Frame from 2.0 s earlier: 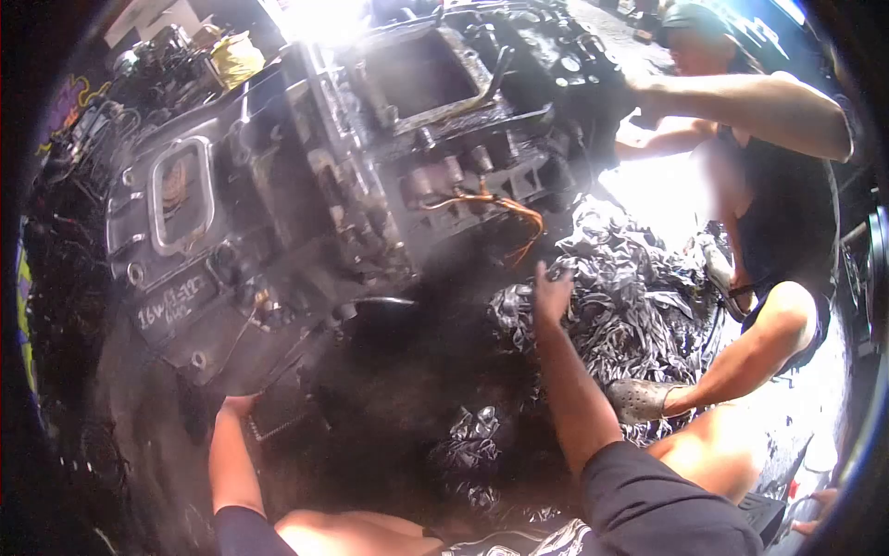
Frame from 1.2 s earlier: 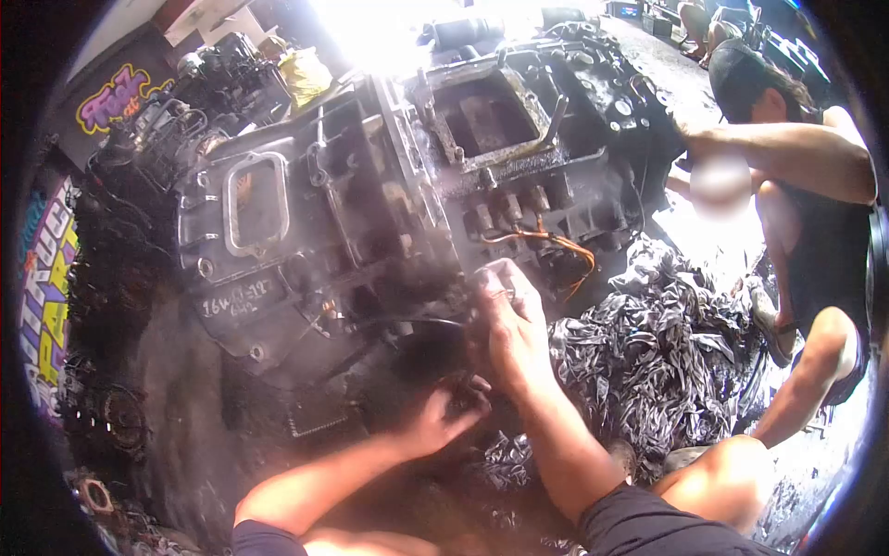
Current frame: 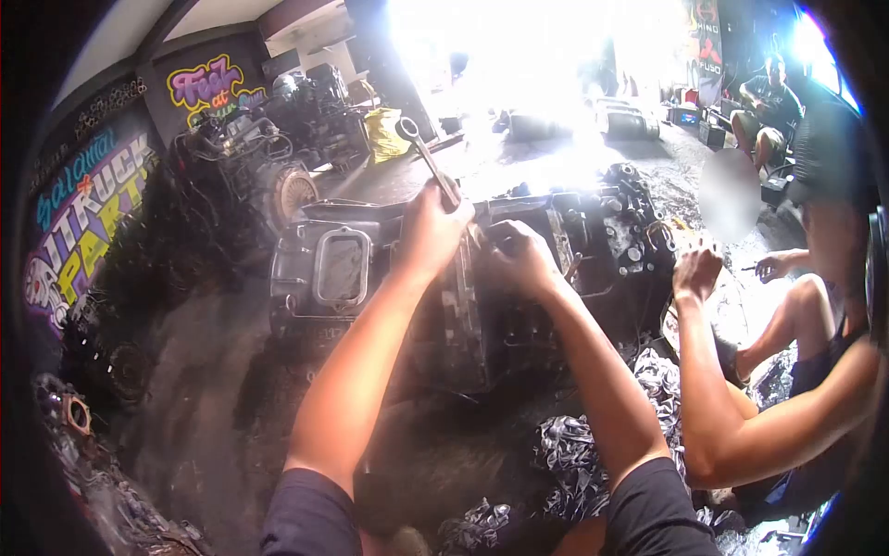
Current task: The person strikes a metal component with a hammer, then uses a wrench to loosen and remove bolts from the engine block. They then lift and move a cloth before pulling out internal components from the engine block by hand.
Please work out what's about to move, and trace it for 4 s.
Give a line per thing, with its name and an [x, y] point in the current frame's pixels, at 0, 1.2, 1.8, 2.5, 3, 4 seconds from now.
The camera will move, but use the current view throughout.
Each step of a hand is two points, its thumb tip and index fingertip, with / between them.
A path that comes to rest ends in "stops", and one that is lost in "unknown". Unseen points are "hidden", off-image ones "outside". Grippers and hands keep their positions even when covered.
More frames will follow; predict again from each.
silver combination wrench: [436, 172] [466, 161] [461, 229] [469, 170] [486, 318] [454, 165]
left hand: [471, 209]/[462, 191] [494, 185]/[469, 194] [478, 214]/[461, 212] [493, 199]/[467, 196] [494, 277]/[489, 276] [477, 171]/[454, 177]

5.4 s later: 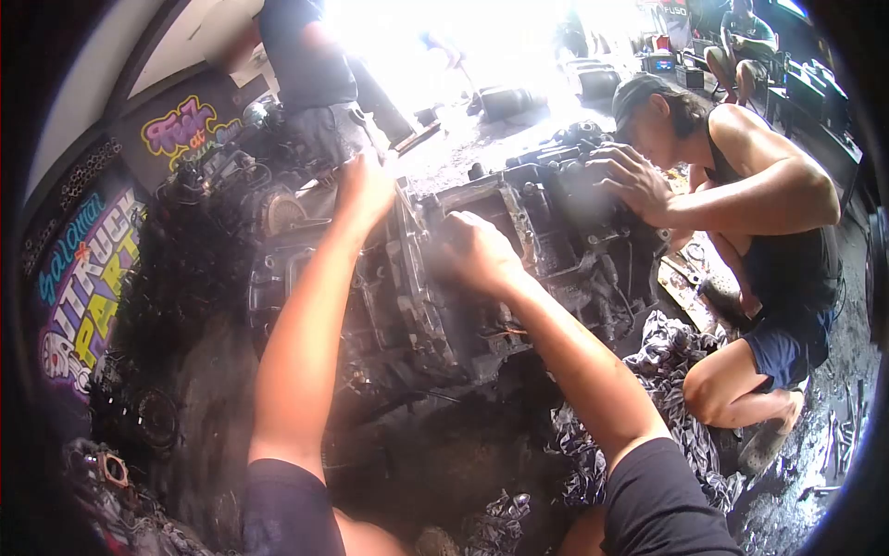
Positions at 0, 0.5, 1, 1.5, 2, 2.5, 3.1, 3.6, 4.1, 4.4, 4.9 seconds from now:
silver combination wrench: [378, 157] [410, 276] [383, 199] [397, 162] [454, 314] [383, 155] [445, 311] [381, 165] [393, 179] [449, 308] [420, 304]
left hand: [392, 152]/[381, 162] [430, 251]/[422, 250] [400, 194]/[387, 198] [404, 157]/[389, 157] [459, 316]/[458, 297] [390, 151]/[394, 159] [445, 331]/[453, 312] [390, 154]/[381, 160] [405, 172]/[397, 177] [448, 327]/[454, 308] [438, 298]/[432, 280]

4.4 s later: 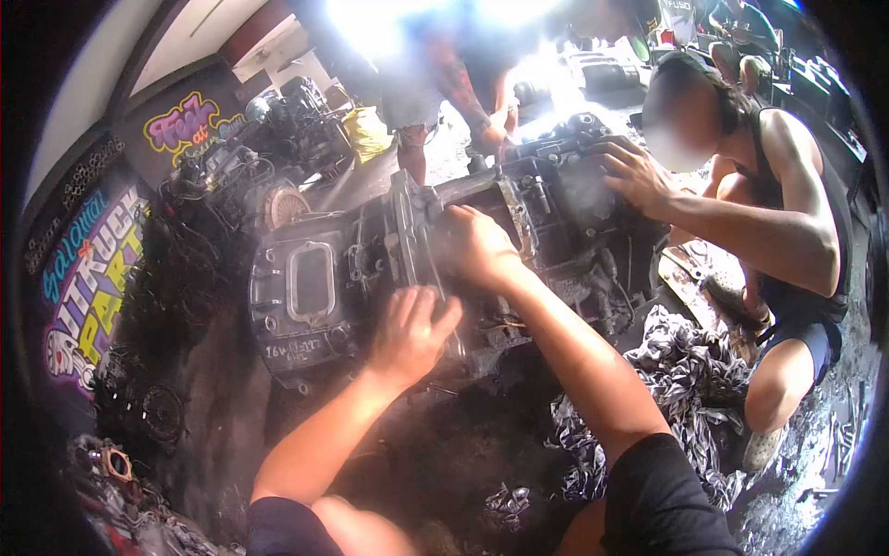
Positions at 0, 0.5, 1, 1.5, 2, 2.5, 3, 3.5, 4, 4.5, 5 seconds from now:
silver combination wrench: [446, 300] [414, 296] [373, 151] [397, 144] [444, 302] [406, 397] [387, 431] [388, 426] [405, 425] stops
left hand: [445, 320]/[451, 300] [432, 290]/[426, 273] [375, 140]/[366, 141] [409, 143]/[404, 155] [454, 306]/[444, 295] [419, 412]/[413, 403] [399, 445]/[391, 439] [400, 439]/[392, 432] [416, 440]/[410, 431] stops
right hand: [441, 244]/[446, 218] [441, 242]/[445, 215] [436, 242]/[446, 213] [435, 244]/[444, 218] [442, 238]/[447, 218] [429, 239]/[436, 213] [426, 239]/[432, 209] [419, 239]/[427, 220] [425, 237]/[432, 218] [422, 234]/[430, 216] [428, 238]/[428, 222]

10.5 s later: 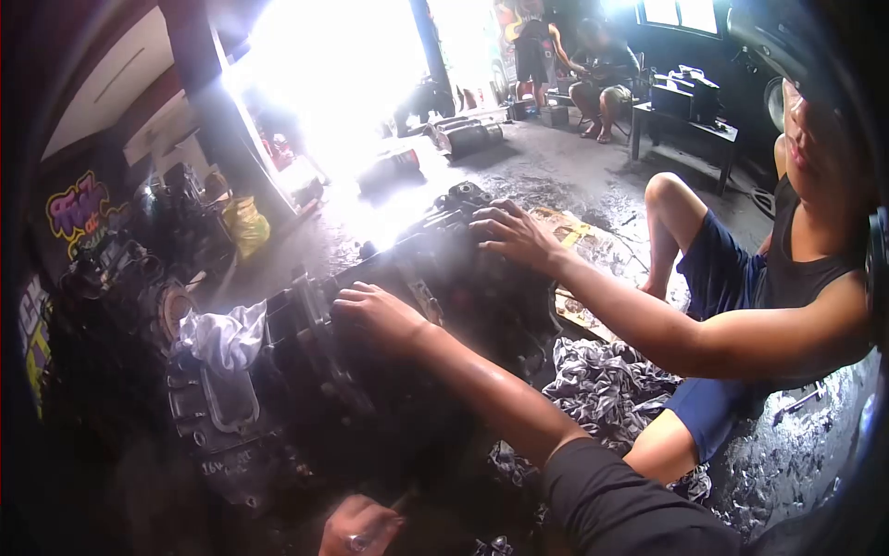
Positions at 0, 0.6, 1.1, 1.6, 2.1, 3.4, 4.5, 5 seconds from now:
silver combination wrench: [381, 523] [377, 519] [371, 521] [372, 521] [382, 528] [383, 546] [380, 534] [387, 527]
left hand: [393, 518]/[391, 515] [392, 523]/[386, 515] [390, 525]/[382, 520] [390, 525]/[383, 520] [400, 529]/[392, 524] [406, 538]/[396, 533] [405, 531]/[396, 522] [409, 528]/[400, 523]
right hand: [345, 331]/[339, 319] [340, 327]/[338, 317] [341, 328]/[337, 314] [343, 334]/[331, 316] [374, 320]/[356, 307] [346, 332]/[333, 316] [339, 328]/[330, 316] [340, 330]/[338, 314]

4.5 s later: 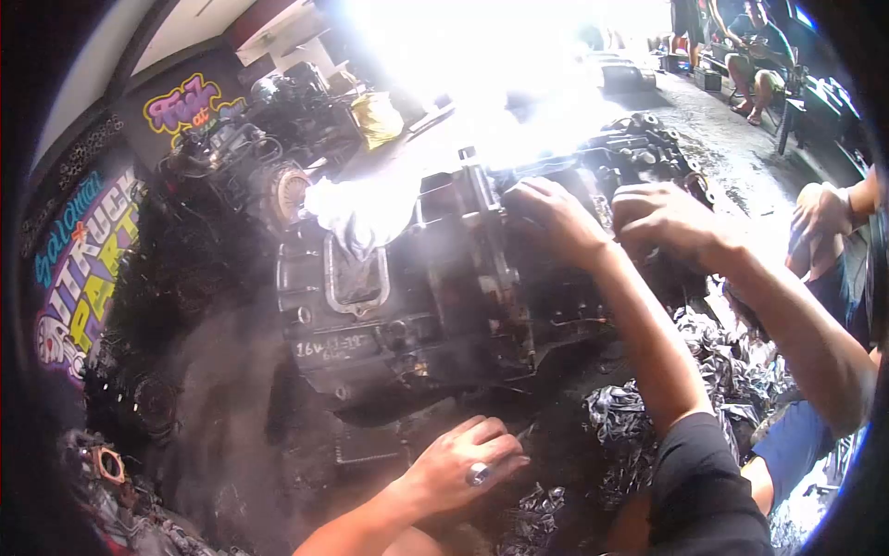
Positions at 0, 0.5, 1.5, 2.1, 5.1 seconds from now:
left hand: [521, 465]/[516, 454] [525, 463]/[518, 455] [527, 460]/[525, 457] [526, 460]/[523, 457] [525, 458]/[533, 444]

